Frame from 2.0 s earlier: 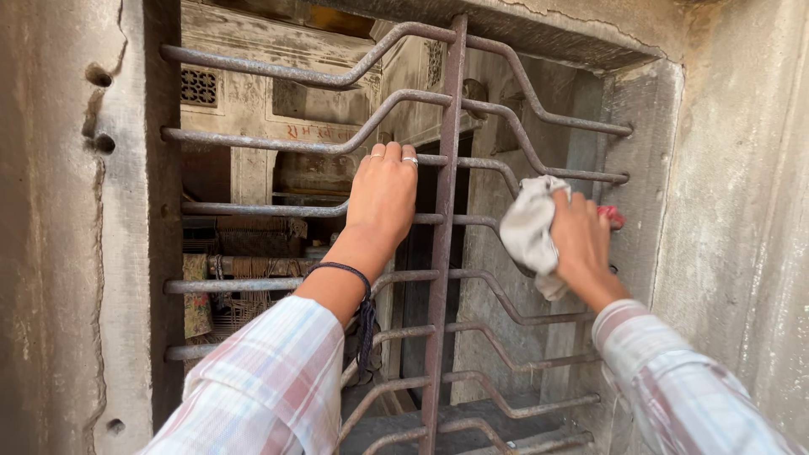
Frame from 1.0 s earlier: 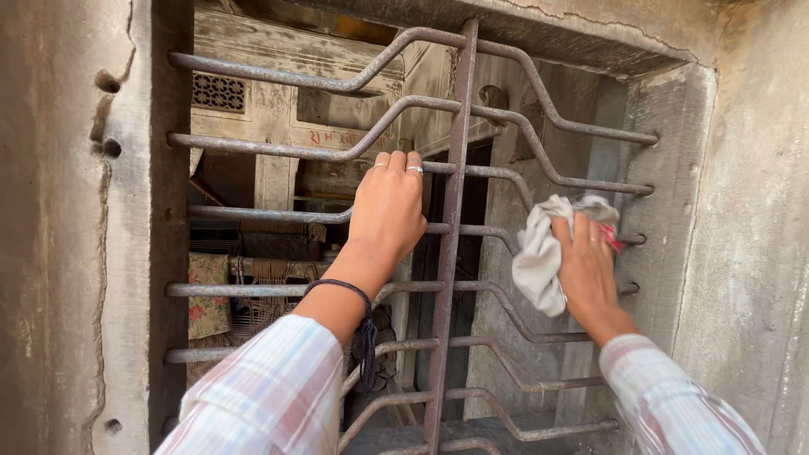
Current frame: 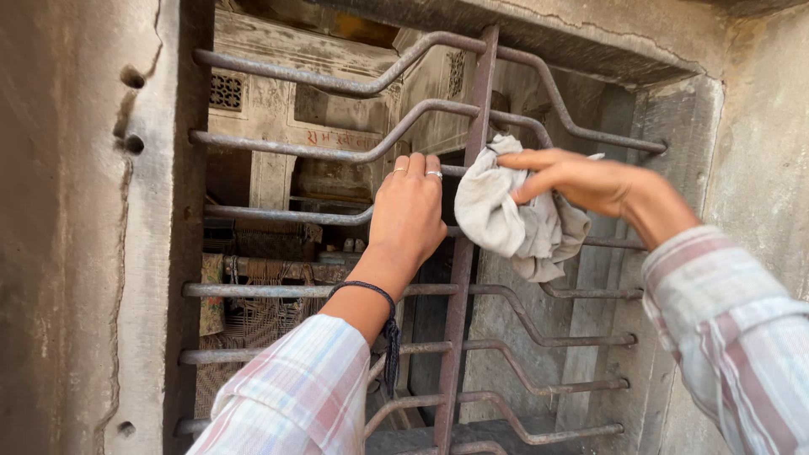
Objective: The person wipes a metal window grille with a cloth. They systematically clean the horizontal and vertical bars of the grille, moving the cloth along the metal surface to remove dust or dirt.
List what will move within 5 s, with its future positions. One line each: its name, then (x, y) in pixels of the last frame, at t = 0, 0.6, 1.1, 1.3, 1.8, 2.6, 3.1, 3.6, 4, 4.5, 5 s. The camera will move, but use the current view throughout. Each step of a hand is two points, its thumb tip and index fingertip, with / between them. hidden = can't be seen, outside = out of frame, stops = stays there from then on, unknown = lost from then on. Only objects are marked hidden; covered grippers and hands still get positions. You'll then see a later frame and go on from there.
off-white cleaning cloth: (518, 212) (529, 218) (532, 212) (524, 223) (529, 215) (523, 202) (521, 217) (550, 242) (604, 285) (647, 414) (454, 334)
left hand: (428, 208)/(430, 162) (426, 210)/(432, 161) (426, 205)/(432, 166) (424, 207)/(431, 161) (422, 209)/(434, 163) (419, 208)/(431, 159) (418, 211)/(430, 164) (417, 213)/(428, 160) (417, 218)/(428, 148) (436, 284)/(446, 228) (428, 294)/(467, 304)
right hand: (516, 203)/(497, 158) (488, 185)/(509, 177) (493, 172)/(497, 167) (492, 184)/(503, 178) (486, 191)/(487, 191) (490, 189)/(506, 162) (508, 192)/(517, 161) (554, 253)/(566, 209) (651, 305)/(624, 269) (607, 351)/(594, 309) (440, 247)/(444, 220)

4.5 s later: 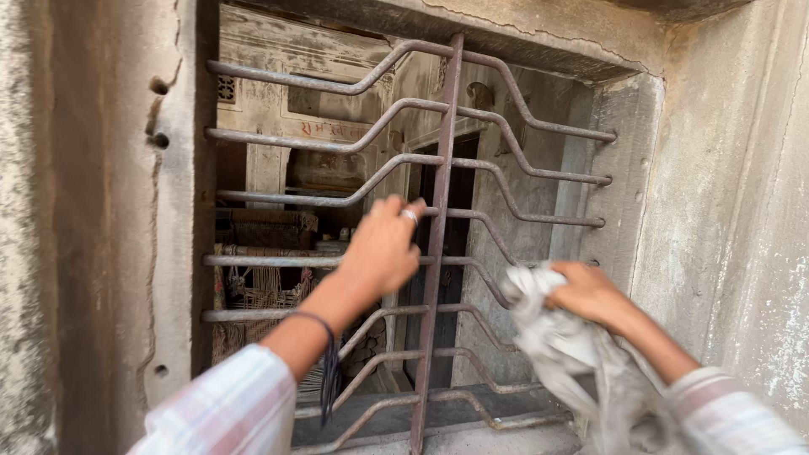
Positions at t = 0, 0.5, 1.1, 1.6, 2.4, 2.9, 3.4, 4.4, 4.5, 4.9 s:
off-white cleaning cloth: (575, 354) (416, 286) (379, 175) (377, 184) (392, 189) (376, 188) (397, 187) (383, 183) (381, 183) (342, 209)
left hand: (405, 251)/(413, 206) (392, 251)/(427, 264) (366, 180)/(355, 130) (418, 180)/(420, 142) (424, 176)/(412, 144) (417, 173)/(428, 143) (424, 176)/(413, 153) (372, 182)/(388, 144) (367, 184)/(379, 146) (318, 219)/(325, 184)
right hand: (545, 306)/(539, 274) (405, 219)/(411, 199) (476, 189)/(473, 170) (457, 195)/(460, 158) (447, 200)/(456, 162) (444, 202)/(461, 163) (438, 192)/(459, 164) (464, 206)/(462, 158) stops

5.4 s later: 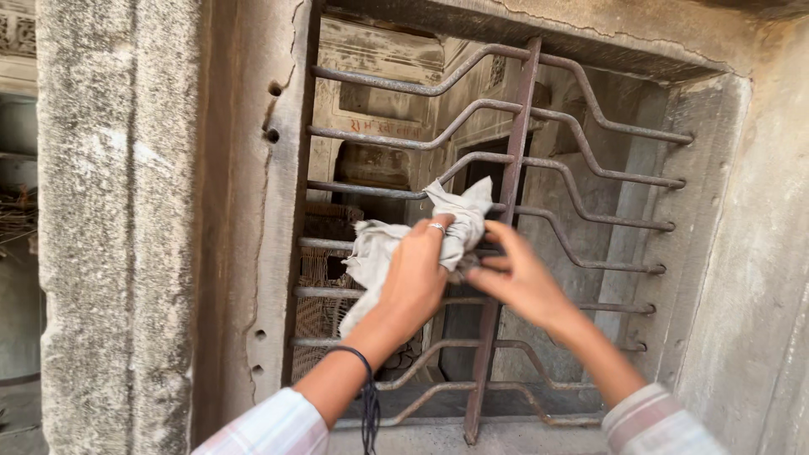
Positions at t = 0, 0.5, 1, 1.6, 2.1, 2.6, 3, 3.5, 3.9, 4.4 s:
off-white cleaning cloth: (417, 246) (450, 260) (421, 279) (414, 288) (410, 291) (415, 295) (415, 297) (443, 245) (427, 228) (426, 243)
left hand: (433, 259)/(449, 218) (430, 270)/(423, 222) (355, 196)/(364, 191) (355, 201)/(364, 193) (367, 205)/(367, 198) (390, 257)/(364, 181) (390, 257)/(367, 184) (390, 258)/(367, 182) (382, 254)/(364, 184) (388, 258)/(365, 181)
right hand: (476, 281)/(483, 224) (477, 269)/(475, 220) (454, 275)/(451, 205) (456, 282)/(453, 210) (451, 286)/(450, 214) (454, 293)/(449, 219) (453, 296)/(451, 220) (492, 209)/(499, 168) (420, 227)/(425, 185) (442, 248)/(433, 217)

